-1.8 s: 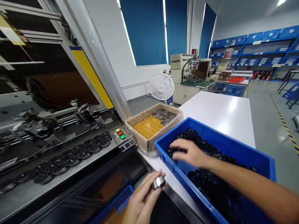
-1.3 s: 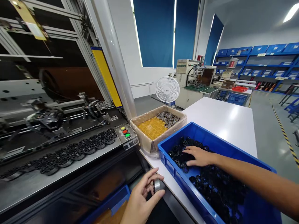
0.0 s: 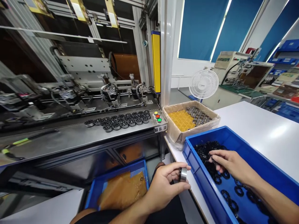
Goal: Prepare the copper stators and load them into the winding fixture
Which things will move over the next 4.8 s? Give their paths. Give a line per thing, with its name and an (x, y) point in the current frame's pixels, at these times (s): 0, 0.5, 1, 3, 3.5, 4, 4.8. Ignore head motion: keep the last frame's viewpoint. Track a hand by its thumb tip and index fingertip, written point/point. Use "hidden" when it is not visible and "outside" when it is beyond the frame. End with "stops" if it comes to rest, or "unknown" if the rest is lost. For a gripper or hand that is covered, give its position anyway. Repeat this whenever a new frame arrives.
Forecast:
silver metal stator core: (184, 175) (194, 182) (194, 188) hidden hidden hidden hidden
black plastic end cap: (213, 159) (202, 183) (199, 188) hidden hidden hidden hidden
silver metal stator core: hidden hidden hidden hidden hidden (183, 175) (195, 193)
left hand: (191, 190)/(189, 167) (204, 202)/(198, 174) (204, 208)/(199, 177) (194, 123)/(194, 120) (199, 122)/(198, 118) (192, 201)/(188, 167) (204, 220)/(200, 184)
right hand: (211, 155)/(207, 156) (213, 188)/(206, 184) (209, 192)/(203, 182) (218, 172)/(214, 171) unknown

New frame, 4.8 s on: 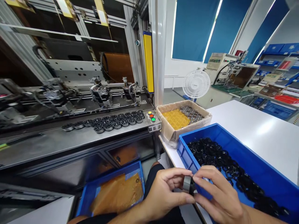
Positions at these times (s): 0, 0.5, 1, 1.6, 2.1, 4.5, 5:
silver metal stator core: (187, 184) (187, 185) (180, 167) (177, 174) (188, 183) hidden hidden
black plastic end cap: (192, 185) (193, 187) (180, 171) (173, 174) (184, 182) hidden hidden
left hand: (195, 207)/(191, 176) (195, 209)/(192, 176) (179, 169)/(183, 161) (186, 186)/(184, 166) (197, 207)/(193, 173) (95, 130)/(93, 126) (72, 134)/(78, 119)
right hand: (200, 191)/(194, 181) (197, 191)/(192, 180) (206, 150)/(205, 149) (202, 160)/(206, 162) (198, 186)/(194, 180) unknown

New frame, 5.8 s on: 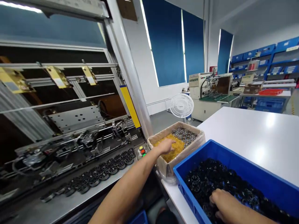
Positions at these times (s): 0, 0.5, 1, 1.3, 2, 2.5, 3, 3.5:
silver metal stator core: hidden hidden (174, 175) outside outside outside outside outside
left hand: (175, 148)/(176, 143) (184, 150)/(184, 148) (177, 181)/(177, 166) outside/(176, 223) outside outside outside outside/(182, 217)

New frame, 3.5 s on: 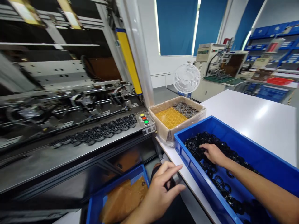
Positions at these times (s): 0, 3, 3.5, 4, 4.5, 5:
silver metal stator core: hidden hidden hidden (164, 165) (176, 186) (176, 185)
black plastic end cap: hidden hidden hidden (189, 159) (180, 188) (181, 186)
left hand: (184, 185)/(183, 165) (188, 119)/(188, 116) (187, 116)/(185, 114) (172, 182)/(170, 159) (184, 215)/(181, 173) (183, 209)/(180, 175)

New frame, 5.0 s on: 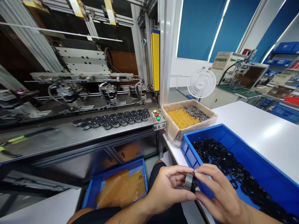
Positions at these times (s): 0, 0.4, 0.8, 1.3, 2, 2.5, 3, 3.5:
silver metal stator core: (189, 182) (188, 181) (190, 184) (190, 183) (190, 178) (182, 167) (169, 163) (187, 182)
black plastic end cap: (194, 184) (193, 183) (196, 186) (195, 188) (195, 183) (183, 170) (165, 165) (183, 181)
black plastic end cap: hidden hidden hidden hidden hidden hidden (209, 151) (193, 184)
left hand: (196, 205)/(194, 173) (195, 203)/(193, 172) (197, 206)/(195, 176) (195, 195)/(192, 174) (194, 182)/(193, 169) (185, 169)/(185, 162) (178, 171)/(174, 153) (195, 204)/(193, 168)
right hand: (201, 188)/(196, 179) (200, 189)/(196, 177) (200, 196)/(198, 180) (200, 202)/(198, 185) (195, 192)/(196, 183) (203, 145)/(201, 144) (208, 154)/(208, 152) (200, 185)/(195, 177)

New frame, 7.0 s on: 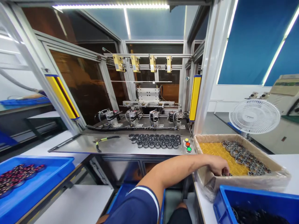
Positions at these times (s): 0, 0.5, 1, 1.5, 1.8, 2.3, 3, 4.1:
left hand: (221, 177)/(226, 179) (235, 172)/(234, 165) outside outside outside outside outside outside

